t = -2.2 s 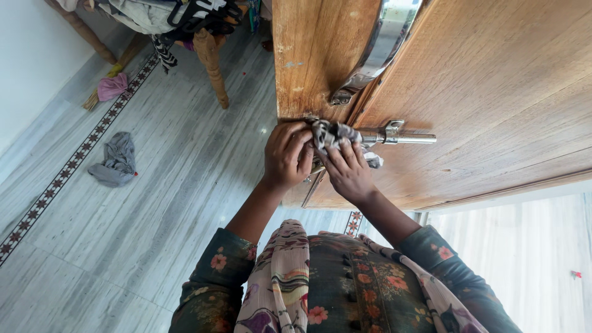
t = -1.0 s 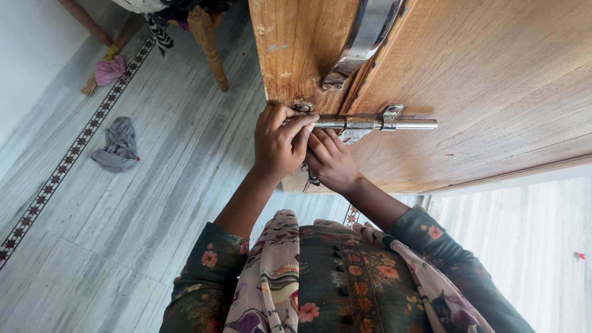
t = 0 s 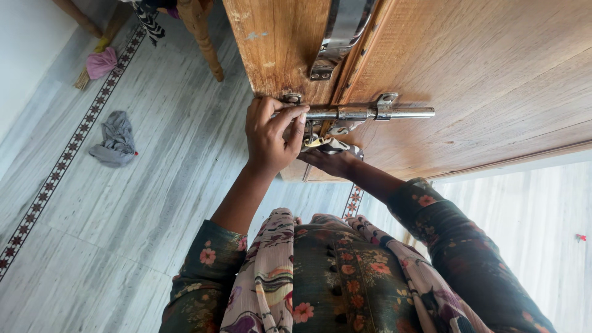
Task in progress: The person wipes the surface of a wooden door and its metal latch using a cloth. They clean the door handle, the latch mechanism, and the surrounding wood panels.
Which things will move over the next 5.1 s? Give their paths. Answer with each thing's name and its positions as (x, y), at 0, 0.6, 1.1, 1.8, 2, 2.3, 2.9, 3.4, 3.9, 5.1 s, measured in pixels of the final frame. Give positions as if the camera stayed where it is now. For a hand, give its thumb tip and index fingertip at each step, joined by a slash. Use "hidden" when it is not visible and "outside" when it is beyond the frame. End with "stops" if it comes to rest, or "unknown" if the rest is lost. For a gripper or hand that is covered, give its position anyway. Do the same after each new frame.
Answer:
black and white striped cloth: (333, 147) (347, 146) (333, 148) (350, 146) (345, 143) (347, 155) (342, 167) (382, 120) (419, 126) outside
left hand: (302, 115)/(304, 107) (300, 116)/(303, 107) (302, 118)/(301, 110) (301, 120)/(300, 112) (301, 120)/(300, 113) (300, 121)/(298, 114) stops
right hand: (317, 160)/(299, 153) (362, 158)/(356, 148) (340, 148)/(336, 137) (364, 138)/(371, 129) (355, 133)/(373, 124) (348, 139)/(354, 130) (350, 161)/(346, 150) (359, 130)/(354, 111) (431, 107)/(446, 99) outside

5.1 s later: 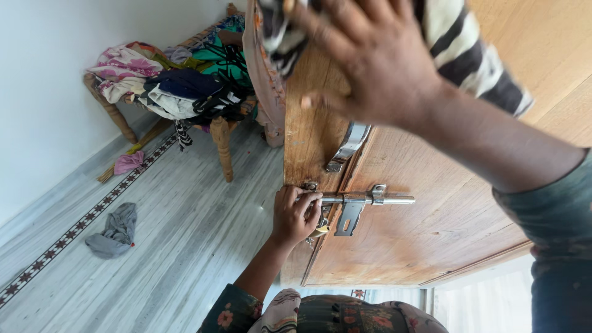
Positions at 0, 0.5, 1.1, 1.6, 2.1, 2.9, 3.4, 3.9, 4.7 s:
black and white striped cloth: (453, 46) (362, 59) (384, 82) (398, 97) outside (582, 184) (546, 222) (456, 219) (479, 201)
left hand: (319, 202)/(318, 196) (317, 201)/(316, 195) (318, 167)/(313, 140) (327, 152)/(317, 137) (326, 155)/(309, 142) (398, 182)/(388, 156) (404, 200)/(403, 178) (398, 205)/(403, 188) (400, 214)/(406, 195)
right hand: (311, 89)/(313, 11) (334, 98)/(341, 82) unknown

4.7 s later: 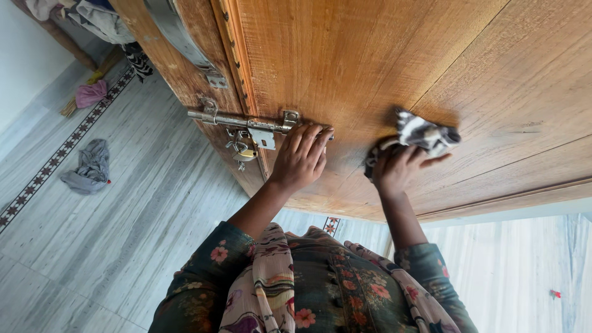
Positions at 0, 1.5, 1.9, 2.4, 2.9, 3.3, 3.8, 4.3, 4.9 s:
black and white striped cloth: (416, 137) (306, 158) (279, 163) (288, 170) (318, 157) (394, 162) (459, 171) (394, 172) (463, 189)
left hand: (323, 150)/(327, 128) (278, 143)/(265, 128) (270, 146)/(267, 125) (265, 145)/(267, 126) (265, 142)/(266, 125) (265, 140)/(267, 124) (264, 139)/(267, 129) (260, 142)/(266, 132) (255, 144)/(260, 131)
right hand: (385, 150)/(409, 137) (337, 159)/(331, 136) (288, 172)/(291, 150) (300, 185)/(302, 164) (318, 171)/(317, 160) (387, 167)/(412, 154) (474, 171)/(504, 172) (409, 169)/(421, 164) (477, 179)/(501, 181)

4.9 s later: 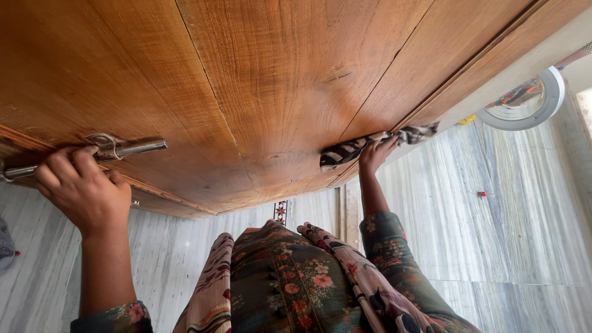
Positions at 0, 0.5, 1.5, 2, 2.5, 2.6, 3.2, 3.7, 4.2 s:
black and white striped cloth: (375, 145) (435, 114) (234, 185) (313, 178) (239, 195) (223, 198) (124, 221) (199, 204) (224, 190)
left hand: (100, 181)/(93, 166) (103, 180)/(94, 172) (115, 179)/(107, 168) (123, 183)/(109, 168) (130, 189)/(112, 173) (129, 192)/(110, 174) (124, 192)/(108, 174) (129, 195)/(106, 173) (120, 194)/(108, 177)
right hand: (384, 132)/(406, 127) (432, 117)/(440, 113) (252, 177)/(252, 177) (328, 162)/(324, 157) (190, 194)/(183, 197) (180, 198)/(175, 200) (164, 215)/(163, 204) (175, 221)/(170, 203) (236, 192)/(237, 181)

